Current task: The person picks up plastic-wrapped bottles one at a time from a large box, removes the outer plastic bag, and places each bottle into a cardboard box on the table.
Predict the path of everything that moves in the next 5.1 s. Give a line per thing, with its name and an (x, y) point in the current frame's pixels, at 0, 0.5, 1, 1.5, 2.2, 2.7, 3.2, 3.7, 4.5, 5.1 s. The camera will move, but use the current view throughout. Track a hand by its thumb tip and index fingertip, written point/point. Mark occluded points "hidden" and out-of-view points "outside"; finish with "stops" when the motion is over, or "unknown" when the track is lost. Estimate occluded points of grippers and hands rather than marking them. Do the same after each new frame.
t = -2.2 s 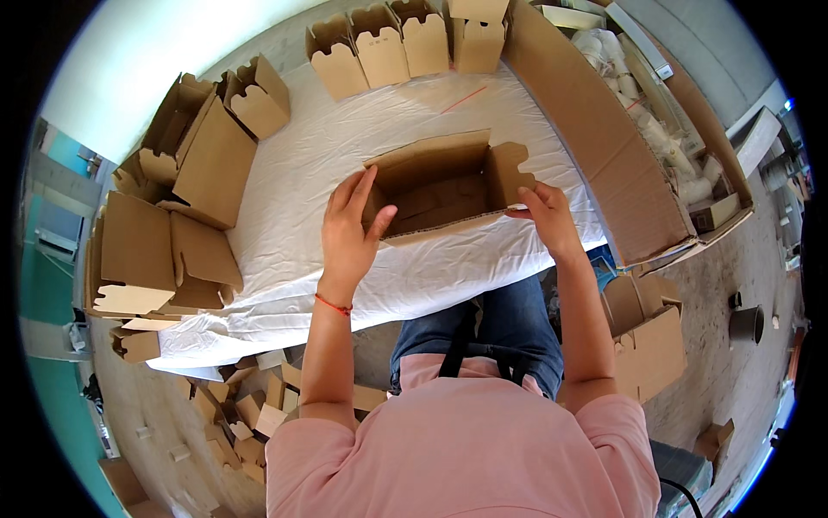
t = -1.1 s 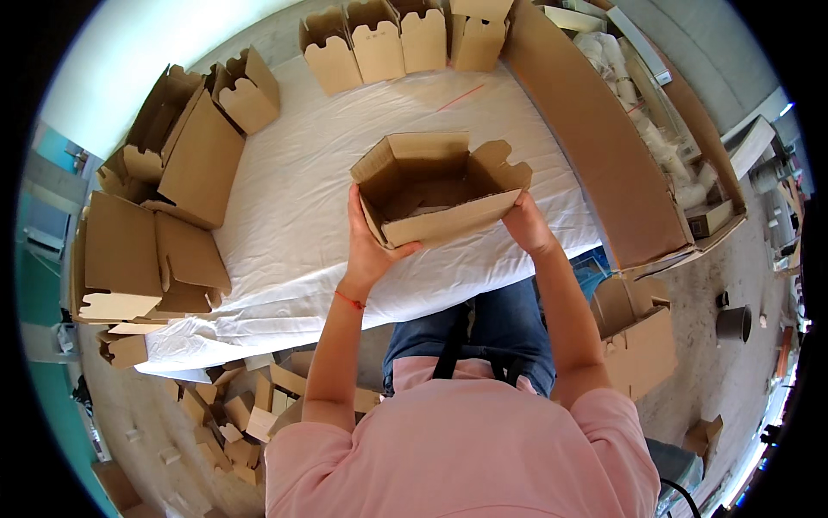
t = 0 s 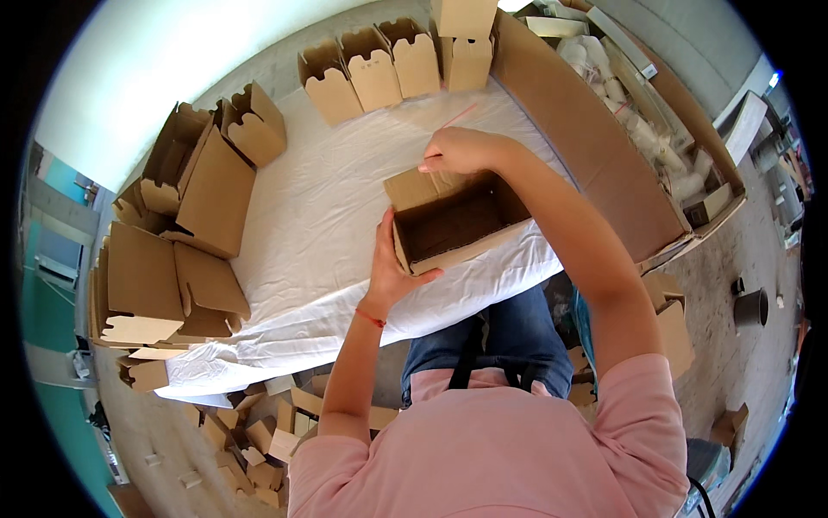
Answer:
open brown cardboard box: (455, 218) (450, 208) (440, 173) (438, 172) (440, 173) (437, 175) (434, 177) (434, 177) (434, 177) (446, 182)
white bottle in clear plastic bag: hidden hidden hidden hidden (656, 165) (688, 119) (689, 151) (602, 249) (510, 302) (422, 169)
white bottle with gold band: hidden hidden hidden (647, 111) (702, 166) hidden hidden hidden hidden hidden
clear plastic zip bag: hidden hidden hidden hidden hidden hidden (736, 147) (702, 142) stops
left hand: (440, 272)/(390, 206) (440, 265)/(390, 205) (439, 235)/(373, 202) stops
right hand: (426, 174)/(441, 169) (444, 243)/(431, 175) (648, 100)/(641, 92) (647, 124)/(648, 107) (665, 206)/(653, 192) (686, 154)/(699, 132) (720, 130)/(717, 136) (661, 207)/(604, 115) (543, 300)/(526, 247) (449, 143)/(445, 122)

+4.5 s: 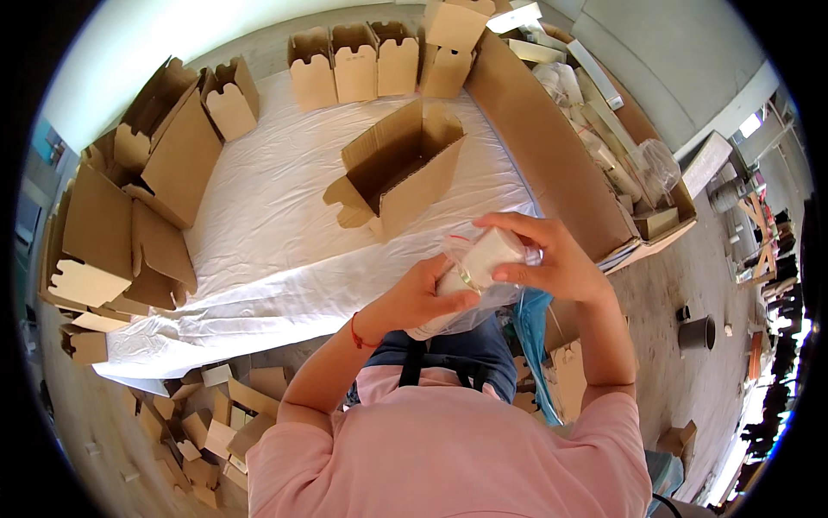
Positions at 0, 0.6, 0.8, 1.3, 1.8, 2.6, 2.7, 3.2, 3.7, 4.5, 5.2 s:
open brown cardboard box: (399, 168) (410, 174) (412, 169) (409, 166) (400, 166) (365, 113) (353, 39) outside (392, 16) stops
white bottle in clear plastic bag: (466, 278) (394, 151) (403, 172) (401, 191) (396, 181) hidden hidden hidden hidden hidden hidden
open brown cardboard box: (232, 100) (232, 100) (232, 100) (232, 100) (232, 100) (232, 100) (232, 100) (232, 100) (232, 100) (229, 99) (404, 195)
left hand: (476, 298)/(480, 266) (397, 212)/(362, 172) (402, 211)/(367, 169) (399, 211)/(371, 170) (396, 234)/(321, 185) (366, 177)/(342, 162) (366, 98)/(342, 89) (417, 29)/(359, 17) (367, 37)/(330, 27) (233, 115)/(233, 114) (342, 256)/(358, 248)
right hand: (496, 280)/(483, 231) (421, 135)/(419, 117) (435, 162)/(425, 153) (421, 169)/(422, 167) (482, 123)/(487, 113) (461, 180)/(460, 173) (450, 194)/(451, 183) (445, 202)/(443, 190) (449, 202)/(445, 190) (447, 199)/(445, 187) (486, 165)/(479, 146)

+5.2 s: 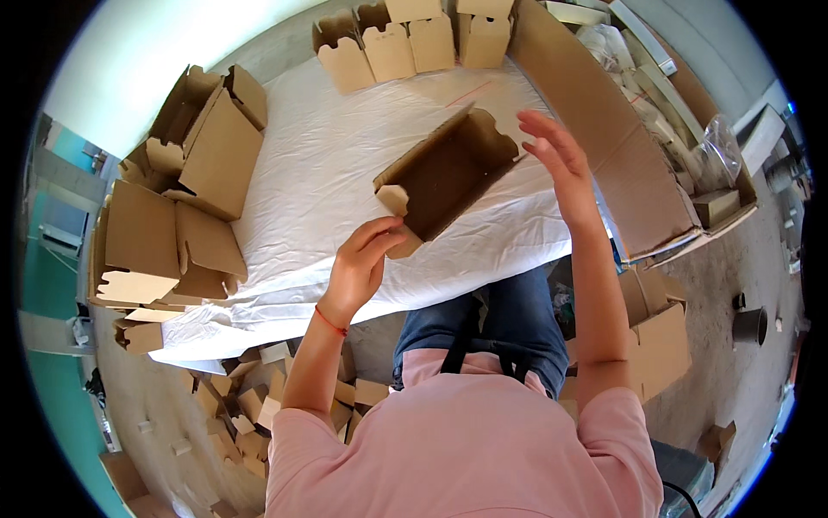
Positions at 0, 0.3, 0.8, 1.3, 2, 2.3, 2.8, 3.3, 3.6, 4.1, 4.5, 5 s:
open brown cardboard box: (446, 177) (441, 168) (435, 155) (436, 148) (436, 146) (436, 146) (436, 146) (436, 146) (436, 146) (436, 146) (436, 146) (428, 152)
white bottle in clear plastic bag: hidden hidden hidden hidden (627, 115) (668, 63) (557, 192) (465, 258) (459, 253) (453, 243) (535, 148) (429, 137)
left hand: (384, 244)/(399, 236) (401, 207)/(407, 193) (393, 191)/(403, 158) (367, 182)/(342, 150) (368, 230)/(345, 212) (371, 227)/(350, 209) (447, 252)/(476, 212) (469, 253)/(486, 234) (485, 269)/(493, 245) (481, 257)/(488, 232) (367, 154)/(366, 135) (386, 171)/(392, 154)
right hand: (532, 141)/(524, 120) (506, 161)/(495, 143) (485, 145)/(497, 142) (554, 88)/(558, 89) (636, 122)/(628, 95) (664, 57)/(680, 44) (587, 237)/(633, 195) (523, 315)/(563, 245) (518, 286)/(550, 238) (493, 302)/(511, 265) (568, 208)/(580, 160) (464, 144)/(445, 118)

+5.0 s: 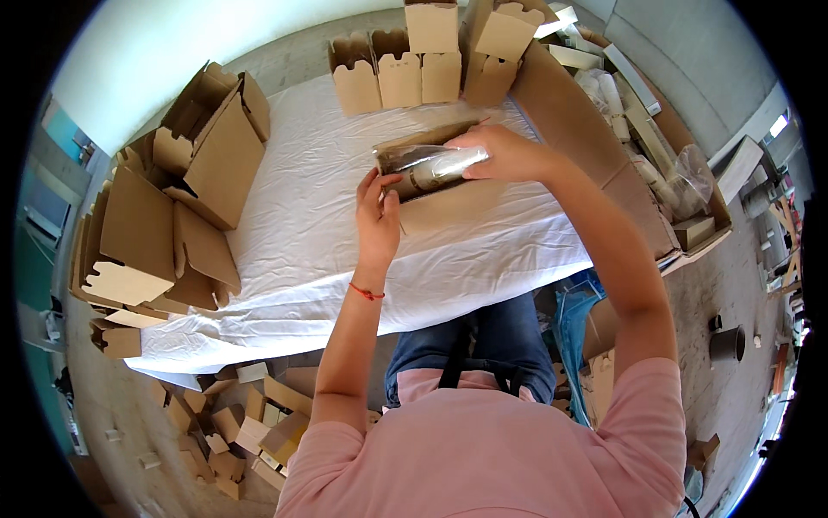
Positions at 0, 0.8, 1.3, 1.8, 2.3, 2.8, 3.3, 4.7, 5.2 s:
open brown cardboard box: (437, 179) (451, 182) (451, 174) (281, 124) (301, 88) stops
white bottle in clear plastic bag: (437, 166) (436, 184) (433, 180) hidden hidden hidden hidden hidden hidden
open brown cardboard box: (195, 114) (195, 114) (195, 114) (195, 114) (195, 114) (193, 121) (261, 15) (416, 170) (416, 170)
white bottle with gold band: hidden hidden hidden hidden hidden hidden hidden (638, 130) (668, 167)
left hand: (393, 195)/(400, 179) (420, 231)/(369, 177) (421, 223)/(388, 154) (302, 154)/(254, 156) (319, 115)/(275, 110) (203, 131)/(196, 128) (232, 74)/(237, 59) (412, 283)/(417, 262) (415, 281)/(420, 264)
right hand: (470, 174)/(453, 149) (462, 183)/(459, 181) (459, 180)/(452, 173) (470, 244)/(474, 216) (461, 265)/(453, 248) (461, 255)/(455, 239) (457, 251)/(455, 235) (638, 147)/(650, 140) (679, 132)/(687, 146)

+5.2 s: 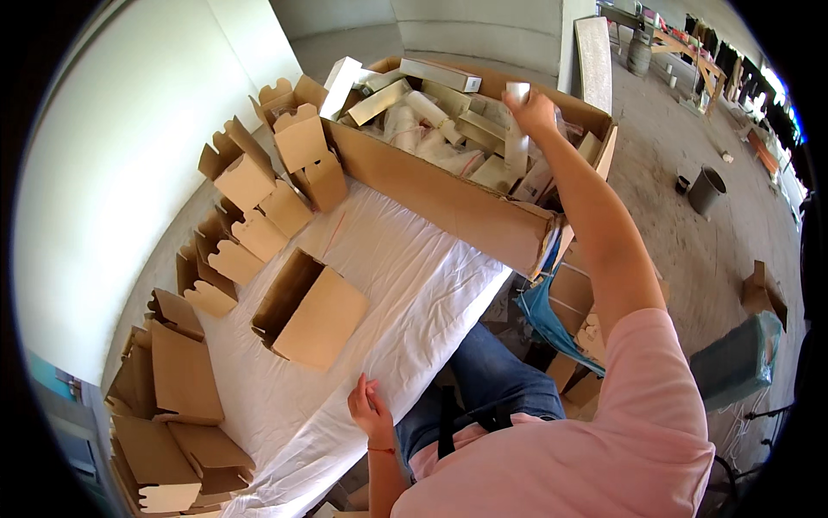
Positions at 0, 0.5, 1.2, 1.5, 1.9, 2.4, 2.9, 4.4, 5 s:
white bottle with gold band: (516, 129) (508, 245) (509, 341) (497, 367) (493, 364) (492, 350) (464, 309) (390, 374) (308, 330)
clear plastic zip bag: (550, 123) (416, 260) (388, 329) (401, 316) (429, 310) (440, 326) (426, 325) (405, 364) (301, 321)
left hand: (369, 389)/(363, 375) (369, 373)/(361, 354) (335, 318)/(334, 323) (345, 307)/(342, 309) (426, 351)/(417, 339) (409, 334)/(406, 330) (396, 331)/(394, 319) (391, 357)/(389, 330) (283, 363)/(269, 349)
right hand: (501, 91)/(521, 93) (511, 151)/(471, 192) (508, 278)/(481, 313) (497, 300)/(471, 337) (501, 295)/(466, 334) (518, 286)/(483, 310) (494, 302)/(496, 276) (408, 363)/(380, 314) (334, 314)/(313, 279)

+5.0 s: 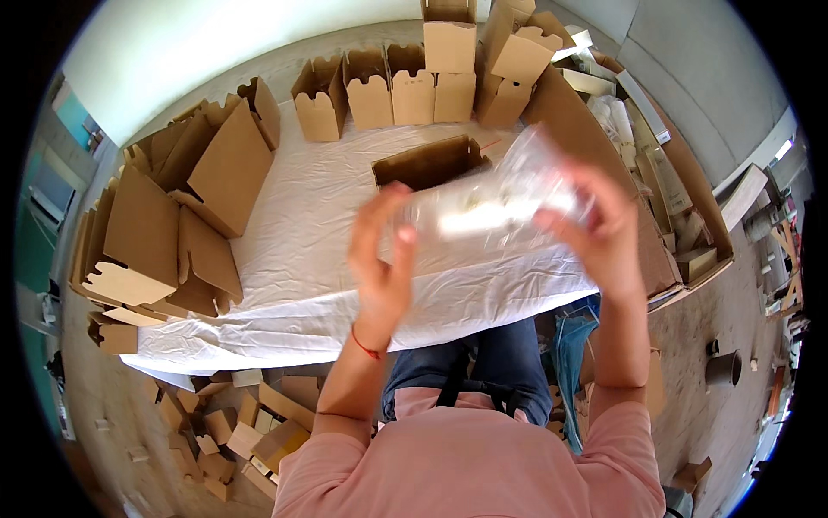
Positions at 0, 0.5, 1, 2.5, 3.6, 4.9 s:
open brown cardboard box: (431, 171) (435, 204) (442, 207) (396, 17) (396, 28) (396, 28)
white bottle with gold band: (492, 214) (445, 181) (439, 220) hidden hidden hidden
clear plastic zip bag: (498, 201) (447, 165) (443, 216) hidden hidden hidden
open brown cardboard box: (263, 111) (263, 111) (263, 111) (263, 111) (263, 111) (227, 3)
left hand: (415, 224)/(404, 199) (400, 205)/(374, 172) (408, 221)/(383, 180) (411, 43)/(358, 36) (257, 138)/(251, 120) (205, 52)/(212, 47)
right hand: (534, 220)/(543, 176) (463, 168)/(466, 153) (464, 206)/(461, 202) (499, 270)/(498, 256) (484, 262)/(481, 246) (463, 275)/(462, 262)

